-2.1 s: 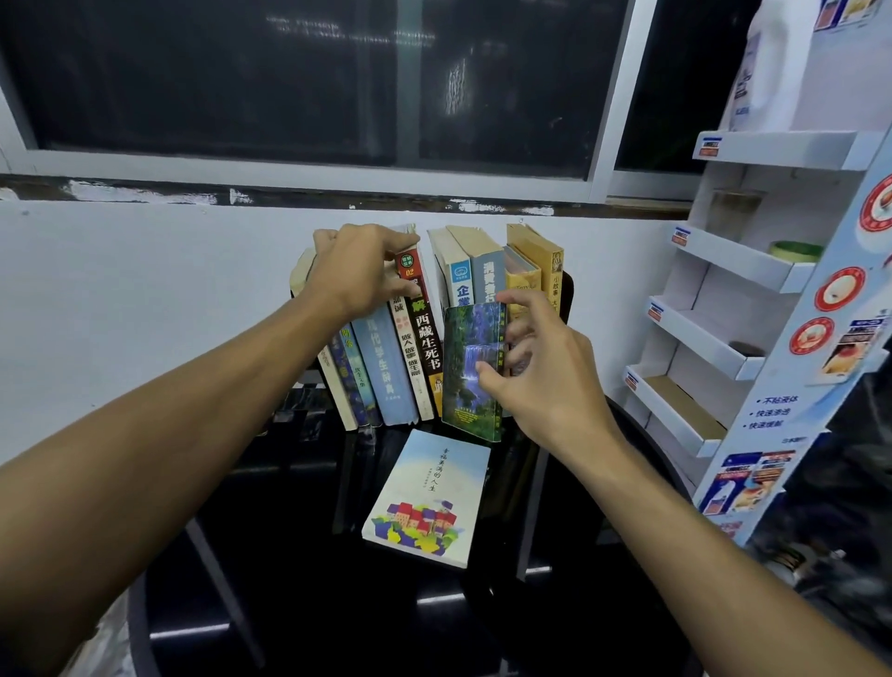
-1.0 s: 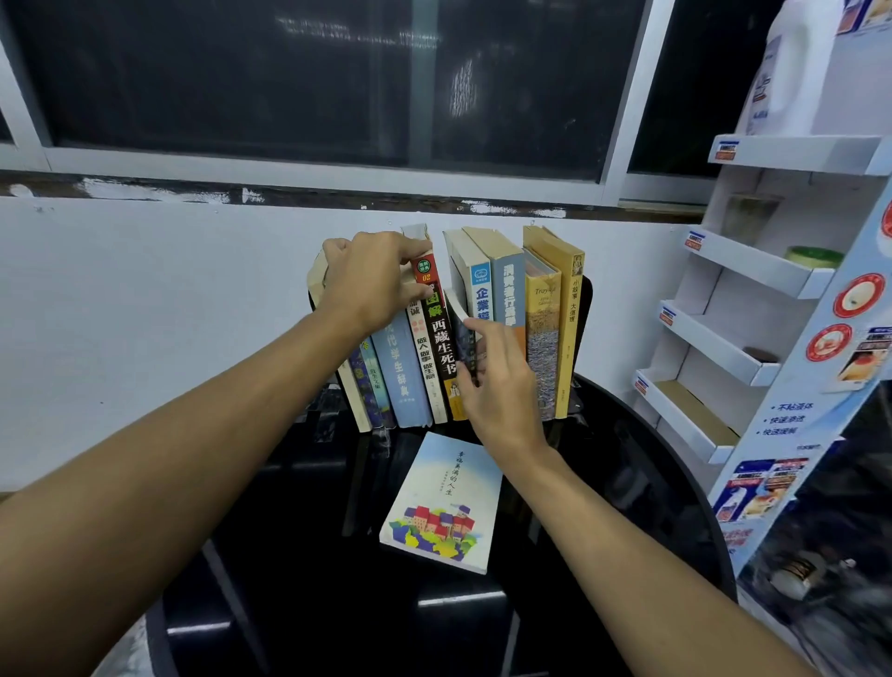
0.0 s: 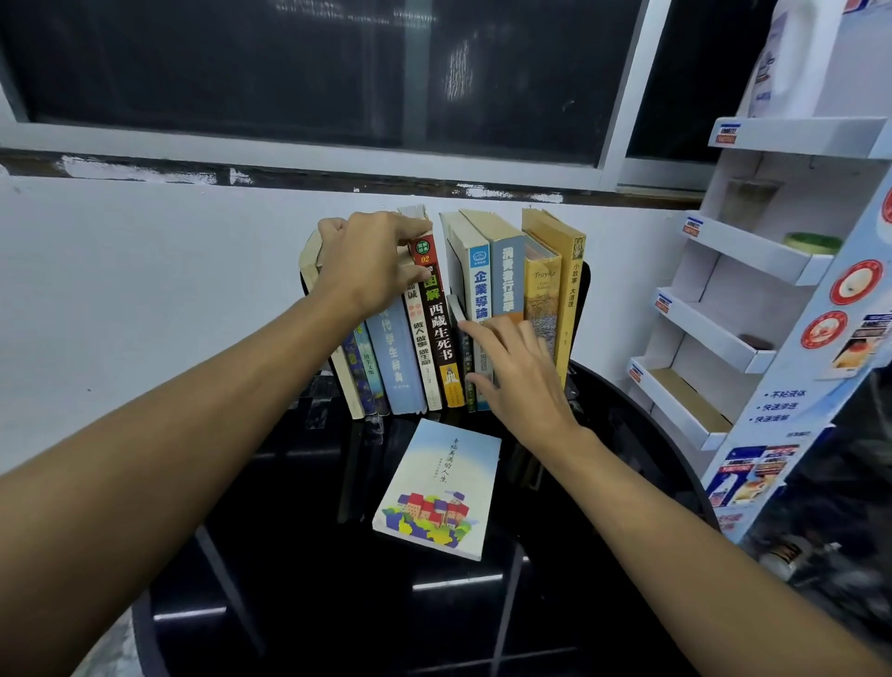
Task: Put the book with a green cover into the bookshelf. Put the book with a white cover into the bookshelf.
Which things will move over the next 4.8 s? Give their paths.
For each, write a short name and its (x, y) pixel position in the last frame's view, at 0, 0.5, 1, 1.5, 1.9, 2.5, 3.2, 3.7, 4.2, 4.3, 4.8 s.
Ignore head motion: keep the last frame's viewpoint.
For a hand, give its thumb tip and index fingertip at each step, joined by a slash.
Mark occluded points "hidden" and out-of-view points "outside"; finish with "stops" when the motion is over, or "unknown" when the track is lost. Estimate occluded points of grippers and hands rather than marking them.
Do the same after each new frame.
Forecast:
thin green-covered book: (464, 355) (467, 356) (467, 354) (468, 354) (450, 370) stops
white book with colorful houses on its cover: (439, 489) (439, 489) (439, 489) (439, 489) (439, 489) (442, 485) (455, 424) (494, 409) (483, 363) (480, 351) (455, 284)
thick book with a black and red spine: (440, 321) (447, 322) (446, 323) (444, 320) (459, 322) (459, 322) (459, 322) (454, 320) (445, 315) (441, 319) (431, 322)
left hand: (432, 259)/(434, 233) (439, 256)/(447, 216) (430, 257)/(432, 214) (420, 271)/(426, 221) (437, 349)/(442, 313) (455, 487)/(437, 425) (448, 407)/(445, 343) (441, 263)/(443, 207) (422, 257)/(427, 216) (420, 257)/(422, 216) (408, 252)/(418, 218)
right hand: (473, 378)/(470, 322) (470, 374)/(468, 320) (468, 375)/(464, 321) (467, 379)/(462, 321) (489, 430)/(501, 381) (465, 481)/(487, 417) (483, 394)/(504, 338) (509, 382)/(530, 321) (492, 334)/(504, 270) (486, 321)/(494, 257) (453, 261)/(457, 200)

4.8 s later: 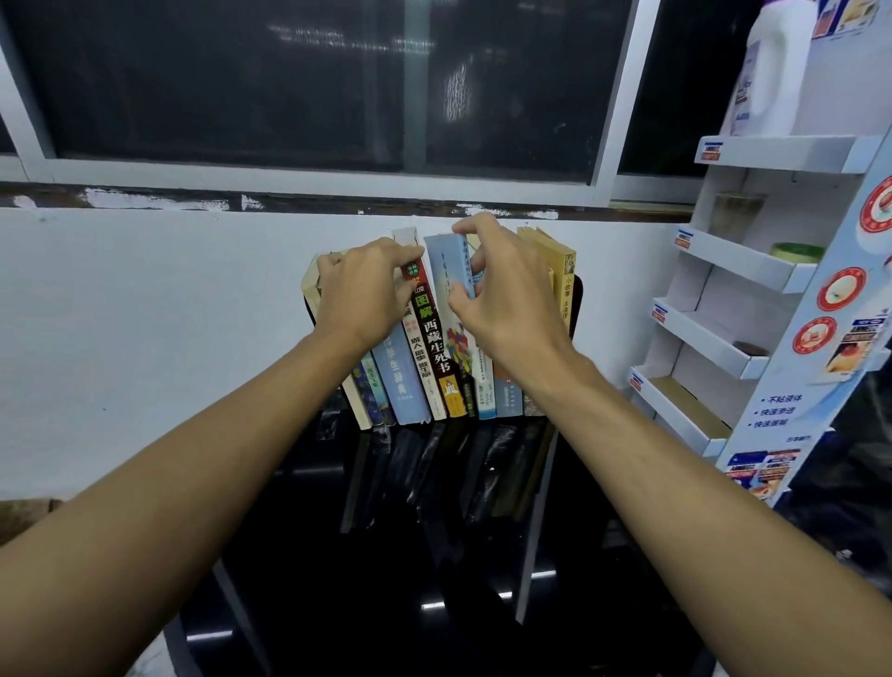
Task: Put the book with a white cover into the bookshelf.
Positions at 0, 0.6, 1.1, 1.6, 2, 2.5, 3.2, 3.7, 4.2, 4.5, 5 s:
white book with colorful houses on its cover: (454, 300) (445, 277) (448, 270) (452, 268) (454, 269) (456, 325) (460, 353) (464, 360) (467, 361) (466, 360) (464, 353)
left hand: (411, 272)/(420, 240) (410, 273)/(416, 242) (409, 273)/(414, 241) (408, 273)/(413, 241) (409, 274)/(417, 243) (409, 273)/(416, 242) (416, 269)/(421, 240) (425, 264)/(428, 237) (440, 262)/(445, 236) (435, 264)/(438, 239) (429, 268)/(434, 237)
right hand: (453, 279)/(455, 224) (436, 253)/(449, 204) (447, 261)/(465, 220) (459, 267)/(475, 227) (458, 275)/(456, 242) (456, 326)/(459, 295) (470, 348)/(464, 309) (467, 349)/(466, 316) (476, 347)/(470, 320) (471, 341)/(467, 319) (468, 342)/(464, 320)

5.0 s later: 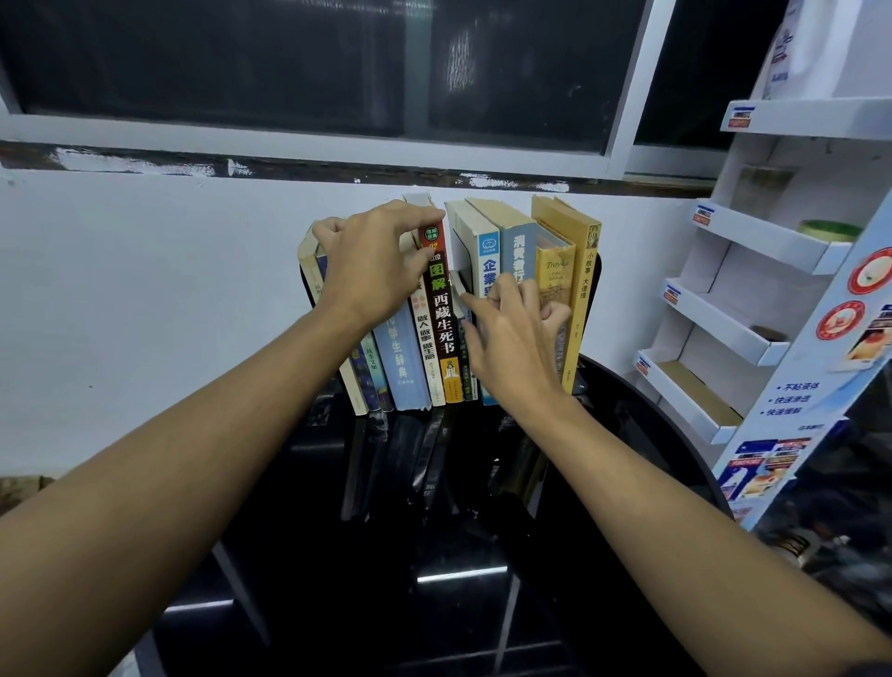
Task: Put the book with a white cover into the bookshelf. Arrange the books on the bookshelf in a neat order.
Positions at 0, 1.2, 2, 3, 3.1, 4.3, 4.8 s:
left hand: (432, 238)/(438, 204) (406, 385)/(381, 297) (424, 359)/(367, 295) (422, 350)/(361, 291) (422, 350)/(361, 289) (418, 357)/(371, 300) (427, 353)/(374, 301)
right hand: (473, 322)/(469, 298) (429, 265)/(409, 222) (311, 265)/(283, 255) (323, 265)/(308, 259) (322, 264)/(313, 259) (366, 274)/(315, 242) (366, 275)/(314, 244)

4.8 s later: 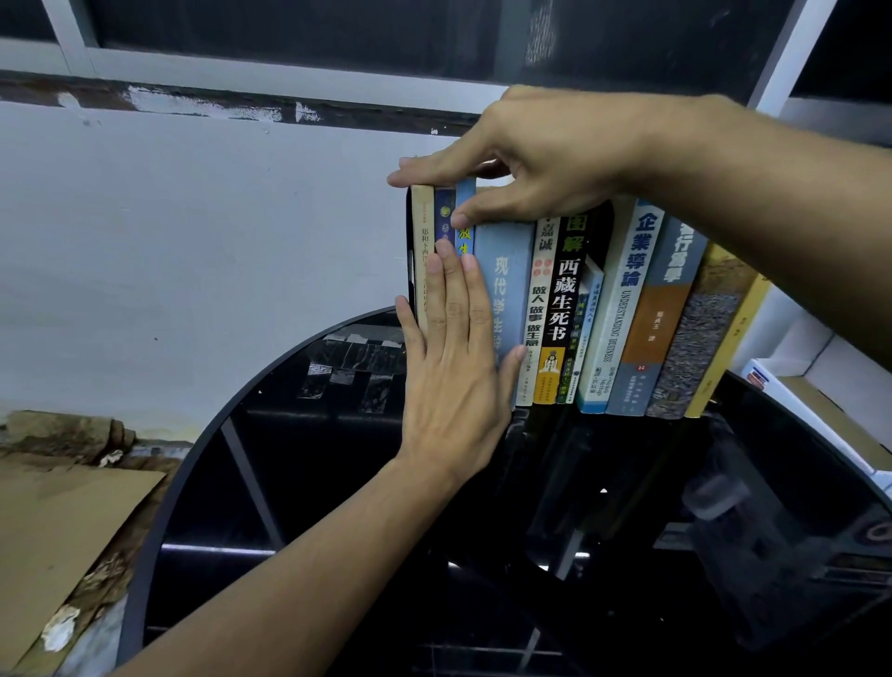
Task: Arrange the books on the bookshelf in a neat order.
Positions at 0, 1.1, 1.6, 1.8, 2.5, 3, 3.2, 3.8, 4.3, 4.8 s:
left hand: (519, 336)/(457, 261) (529, 322)/(456, 251) (512, 341)/(461, 260) (509, 340)/(475, 261) (514, 354)/(474, 270) (481, 354)/(469, 267) (487, 351)/(471, 265) (520, 344)/(500, 262) (513, 336)/(500, 262) (543, 345)/(513, 255)
right hand: (454, 221)/(388, 173) (463, 208)/(403, 171) (487, 206)/(427, 165) (508, 224)/(448, 157) (498, 222)/(445, 157) (501, 213)/(445, 154) (502, 215)/(446, 156) (529, 234)/(477, 196) (527, 236)/(477, 200) (559, 233)/(501, 167)

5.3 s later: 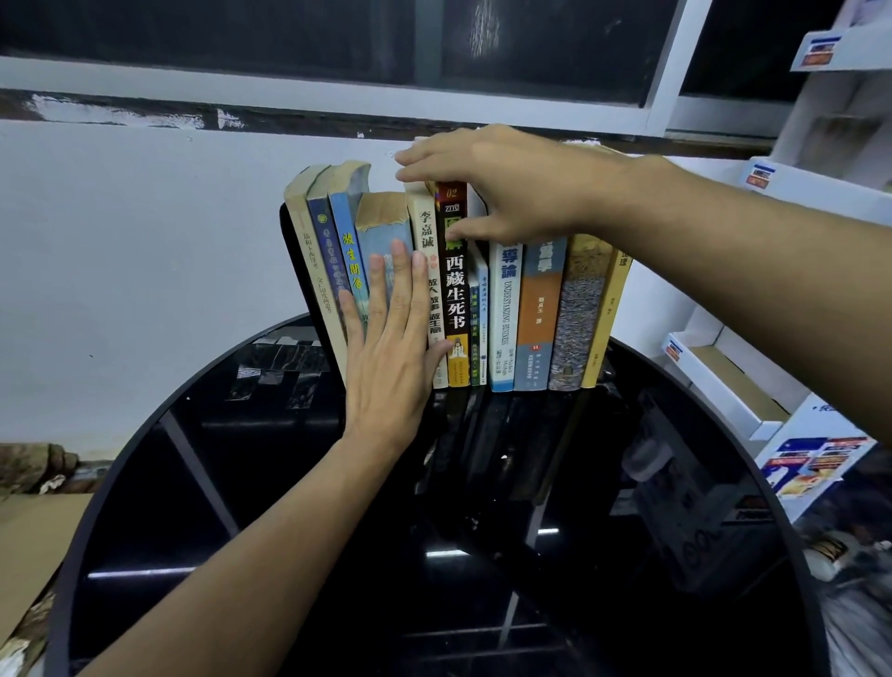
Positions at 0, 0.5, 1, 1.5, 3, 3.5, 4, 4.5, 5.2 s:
thick book with a black and red spine: (454, 285) (454, 285) (454, 285) (454, 285) (454, 262) (452, 262) (452, 264) (445, 264) (445, 264)
left hand: (445, 335)/(409, 254) (481, 337)/(426, 252) (481, 331)/(425, 248) (476, 334)/(425, 250) (496, 328)/(450, 251) (495, 328)/(451, 252) (509, 333)/(458, 248) (530, 335)/(502, 249) (528, 331)/(498, 250)
right hand: (451, 231)/(405, 166) (460, 240)/(408, 152) (461, 241)/(412, 148) (461, 245)/(412, 149) (490, 235)/(458, 144) (487, 234)/(458, 142) (502, 238)/(469, 134) (522, 245)/(492, 167) (518, 238)/(498, 168)

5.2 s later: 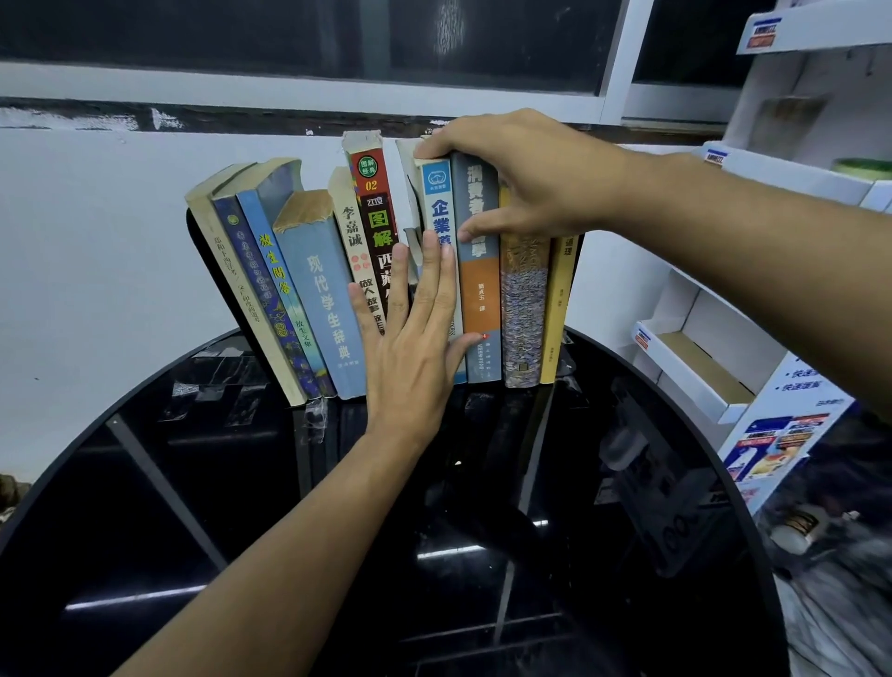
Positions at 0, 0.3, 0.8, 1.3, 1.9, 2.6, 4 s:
left hand: (480, 329)/(439, 245) (481, 327)/(440, 245) (477, 325)/(441, 248) (517, 324)/(474, 231) (510, 319)/(472, 232) (538, 327)/(494, 234) (550, 338)/(519, 242)
right hand: (457, 231)/(433, 158) (458, 236)/(434, 160) (456, 233)/(432, 157) (507, 235)/(473, 142) (510, 228)/(482, 142) (520, 224)/(485, 139) (552, 241)/(516, 179)

